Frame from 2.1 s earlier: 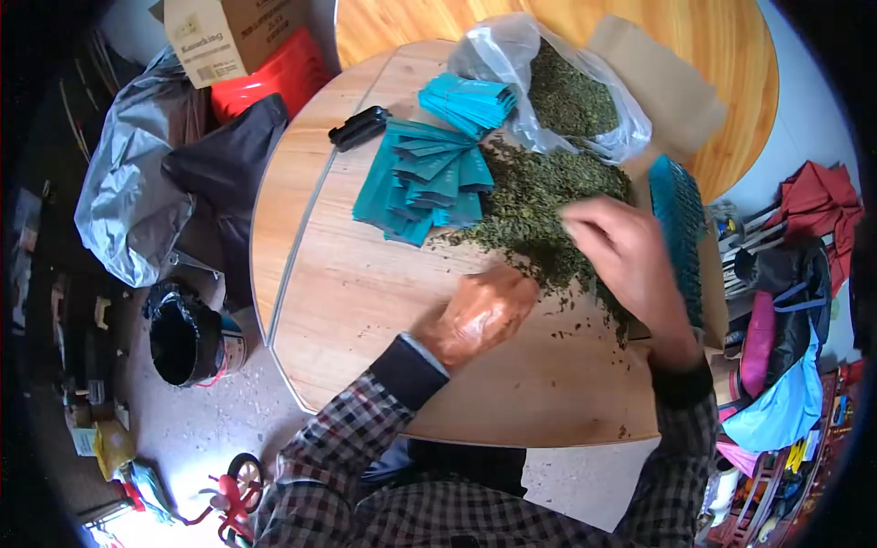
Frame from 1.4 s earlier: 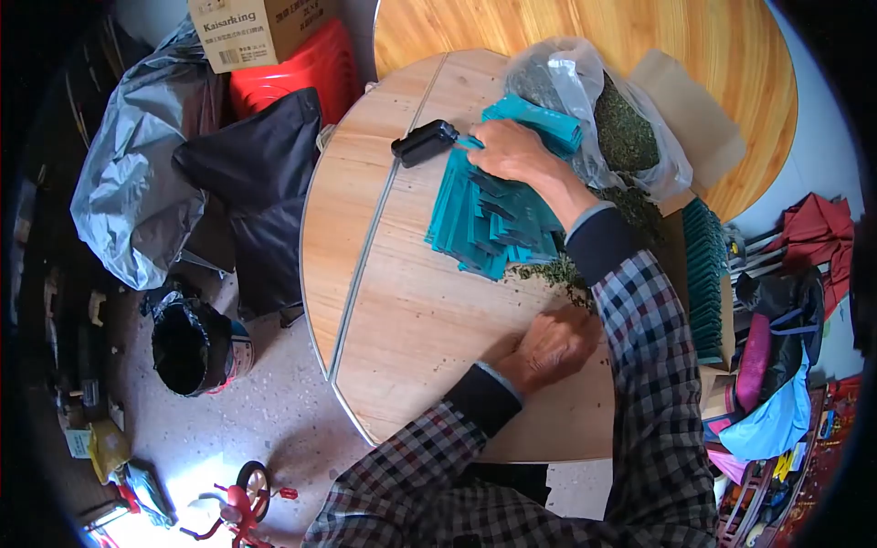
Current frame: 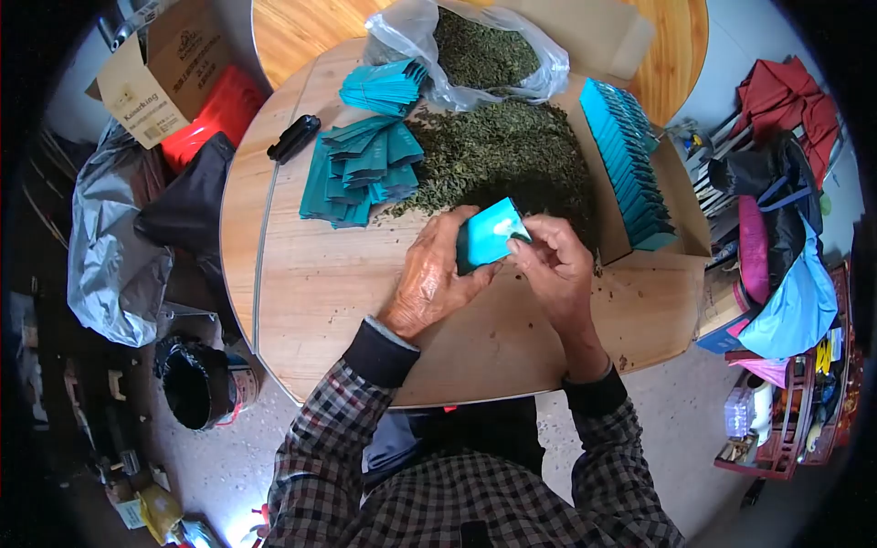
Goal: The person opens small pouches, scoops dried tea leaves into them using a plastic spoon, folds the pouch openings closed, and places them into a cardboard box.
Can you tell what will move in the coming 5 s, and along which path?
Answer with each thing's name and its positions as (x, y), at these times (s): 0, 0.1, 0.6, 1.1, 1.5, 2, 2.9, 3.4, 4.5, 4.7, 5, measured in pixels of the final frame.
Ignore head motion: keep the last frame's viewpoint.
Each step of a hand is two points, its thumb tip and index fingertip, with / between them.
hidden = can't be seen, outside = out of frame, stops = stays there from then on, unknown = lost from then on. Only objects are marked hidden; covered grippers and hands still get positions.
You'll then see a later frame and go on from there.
teal foil pouch: (492, 234) (493, 237) (499, 255) (499, 254) (495, 251) (481, 240) (456, 209) (435, 194) (461, 214) (464, 221) (465, 222)
clear plastic spoon: hidden hidden hidden hidden hidden (556, 227) (553, 244) (503, 283) (526, 214) (527, 212) (537, 216)
left hand: (491, 265)/(474, 210) (490, 267)/(474, 213) (488, 283)/(488, 235) (494, 290)/(489, 241) (487, 289)/(489, 237) (479, 268)/(469, 221) (467, 239)/(438, 199) (452, 219)/(420, 190) (466, 243)/(448, 204) (469, 248)/(452, 207) (470, 248)/(454, 208)
right hand: (513, 245)/(527, 217) (509, 252)/(521, 232) (503, 295)/(492, 277) (504, 277)/(496, 270) (498, 276)/(490, 265) (556, 266)/(564, 241) (569, 262)/(573, 258) (535, 293)/(532, 288) (548, 225)/(546, 217) (548, 223)/(546, 216) (563, 230)/(562, 221)

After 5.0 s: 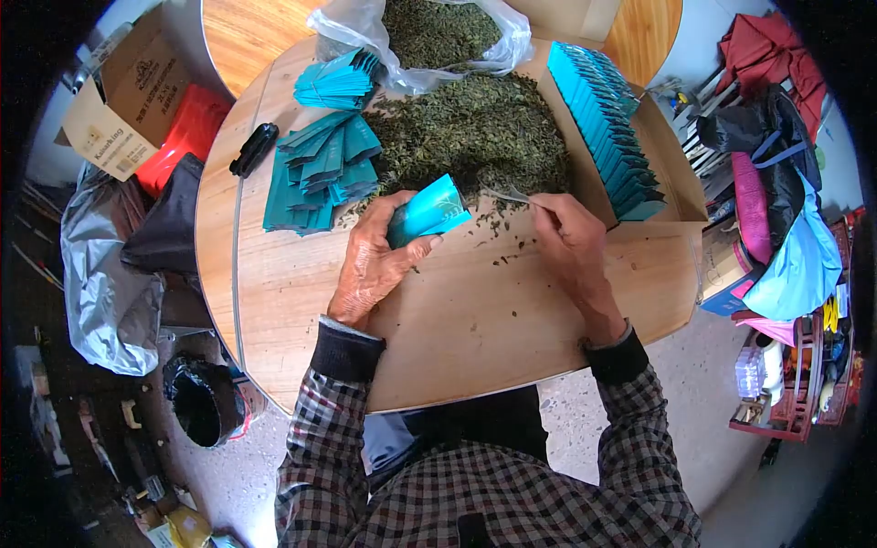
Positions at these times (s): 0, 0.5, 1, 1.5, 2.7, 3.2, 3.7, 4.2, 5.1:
clear plastic spoon: (507, 196) (509, 209) (501, 215) (493, 219) (479, 205) (484, 196) (507, 193) (529, 190) (523, 193)
right hand: (538, 209)/(536, 198) (537, 225)/(534, 214) (533, 228)/(528, 216) (519, 227)/(515, 217) (497, 192)/(488, 194) (520, 188)/(511, 189) (565, 213)/(567, 208) (536, 194)/(538, 189) (553, 215)/(553, 204)

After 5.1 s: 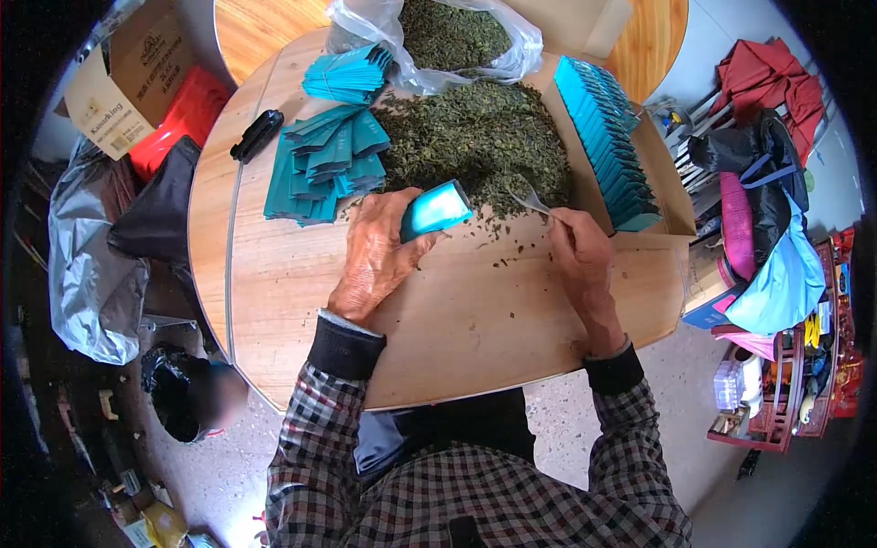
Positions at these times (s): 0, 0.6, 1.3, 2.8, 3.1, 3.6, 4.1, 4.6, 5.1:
clear plastic spoon: (528, 199) (508, 210) (483, 211) (528, 201) (522, 198) (486, 199) (482, 197) (482, 203) (455, 201)
right hand: (555, 221)/(556, 210) (543, 232)/(541, 221) (524, 238)/(516, 223) (553, 215)/(554, 207) (557, 217)/(556, 206) (521, 233)/(512, 217) (524, 235)/(514, 217) (524, 237)/(517, 220) (493, 222)/(483, 208)

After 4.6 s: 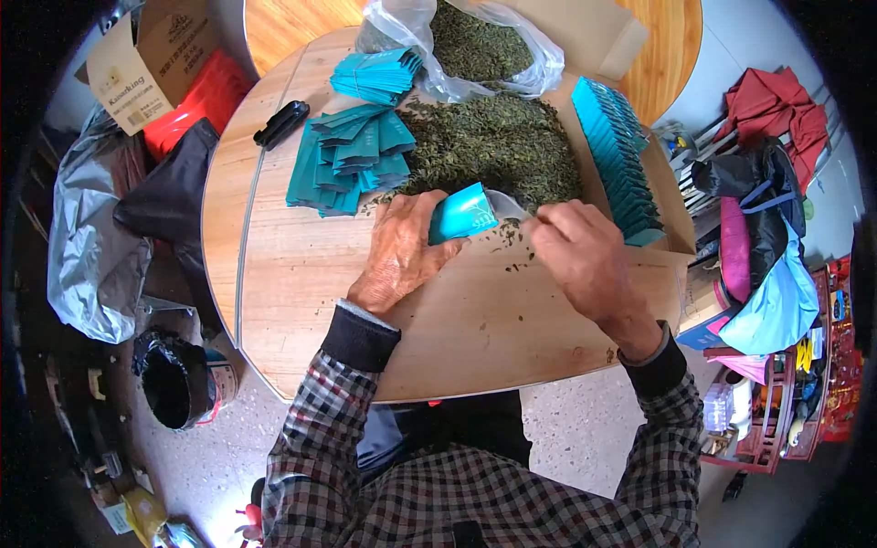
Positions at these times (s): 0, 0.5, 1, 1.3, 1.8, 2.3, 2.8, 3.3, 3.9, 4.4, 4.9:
teal foil pouch: (463, 214) (460, 211) (457, 206) (453, 202) (465, 209) (484, 220) (506, 227) (503, 224) (493, 223) (490, 223) (498, 228)
clear plastic spoon: (507, 207) (486, 201) (502, 181) (536, 191) (545, 236) hidden hidden hidden hidden hidden hidden
left hand: (457, 242)/(445, 197) (461, 239)/(445, 191) (461, 234)/(438, 186) (459, 230)/(430, 184) (478, 238)/(440, 195) (481, 249)/(458, 191) (487, 258)/(482, 216) (498, 236)/(499, 219) (500, 241)/(501, 217) (497, 241)/(501, 218) (505, 243)/(507, 218)
right hand: (543, 241)/(538, 224) (519, 223)/(511, 209) (554, 214)/(545, 197) (584, 222)/(576, 211) (568, 264)/(572, 245) (477, 239)/(481, 215) (503, 248)/(505, 215) (501, 248)/(502, 222) (506, 245)/(514, 217) (507, 246)/(511, 229) (509, 249)/(511, 237)

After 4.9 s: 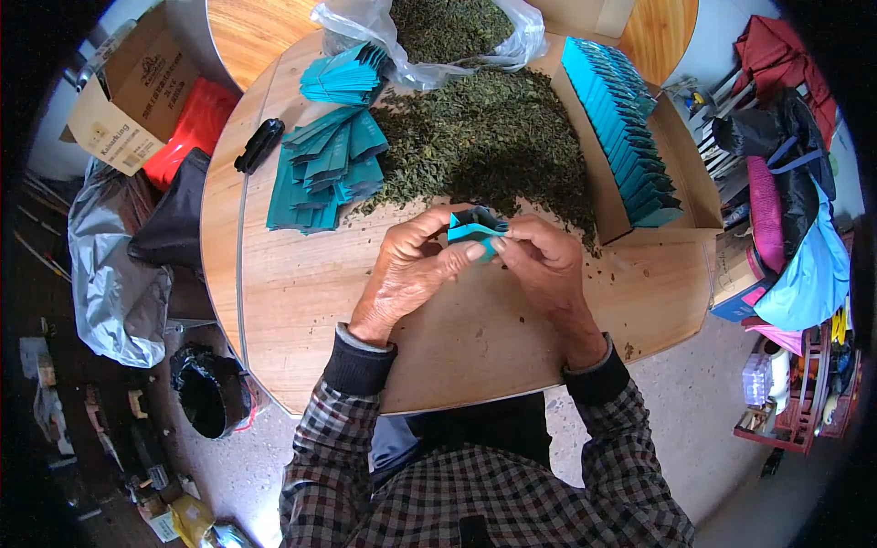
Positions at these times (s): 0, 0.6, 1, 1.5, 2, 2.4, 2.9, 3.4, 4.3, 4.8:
teal foil pouch: (477, 229) (484, 241) (493, 238) (492, 232) (483, 240) (490, 233) (486, 240) (477, 248) (471, 256) (752, 178)
left hand: (482, 247)/(484, 217) (480, 240)/(481, 234) (487, 249)/(489, 227) (478, 254)/(476, 218) (206, 410)/(201, 422) (406, 369)/(393, 357) (466, 266)/(460, 224) (472, 253)/(474, 241) (466, 254)/(460, 242) (473, 256)/(469, 247)
right hand: (495, 249)/(496, 235) (498, 248)/(496, 236) (505, 245)/(508, 237) (497, 246)/(499, 225) (492, 250)/(494, 230) (504, 241)/(504, 226) (493, 253)/(489, 229) (499, 257)/(498, 245) (498, 257)/(502, 252) (766, 198)/(764, 199)

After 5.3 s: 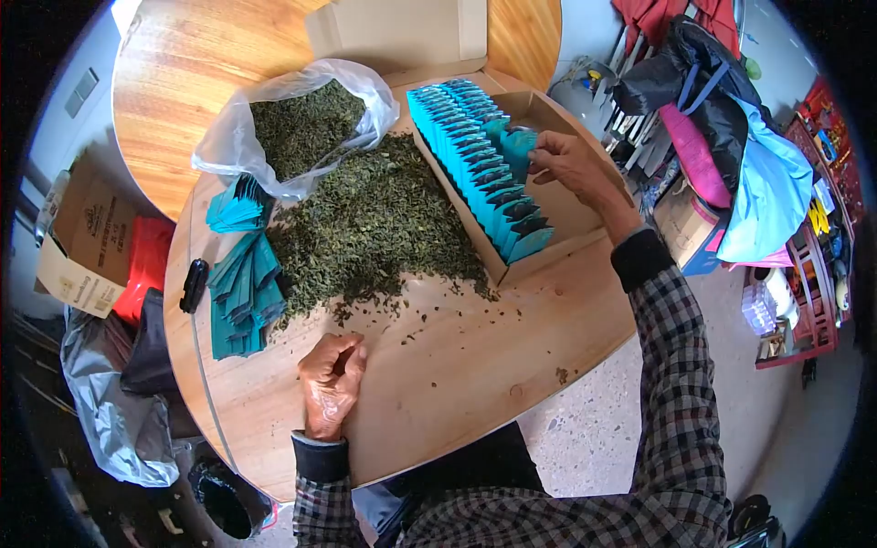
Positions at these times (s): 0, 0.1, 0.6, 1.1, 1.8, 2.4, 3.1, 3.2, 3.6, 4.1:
teal foil pouch: hidden hidden hidden hidden hidden hidden (212, 282) (211, 282) (218, 273) (276, 282)
left hand: (362, 348)/(358, 341) (364, 349)/(360, 341) (365, 350)/(363, 344) (362, 352)/(362, 346) (369, 354)/(364, 346) (367, 371)/(365, 366) (362, 367)/(360, 358) (365, 363)/(363, 357) (372, 353)/(369, 351) (310, 347)/(236, 326)
right hand: (528, 151)/(531, 159) (519, 151)/(522, 159) (509, 153)/(505, 154) (512, 160)/(508, 151) outside (210, 336)/(213, 325) (216, 282)/(221, 271) (212, 280)/(217, 268) (216, 264)/(221, 260) (301, 263)/(301, 265)

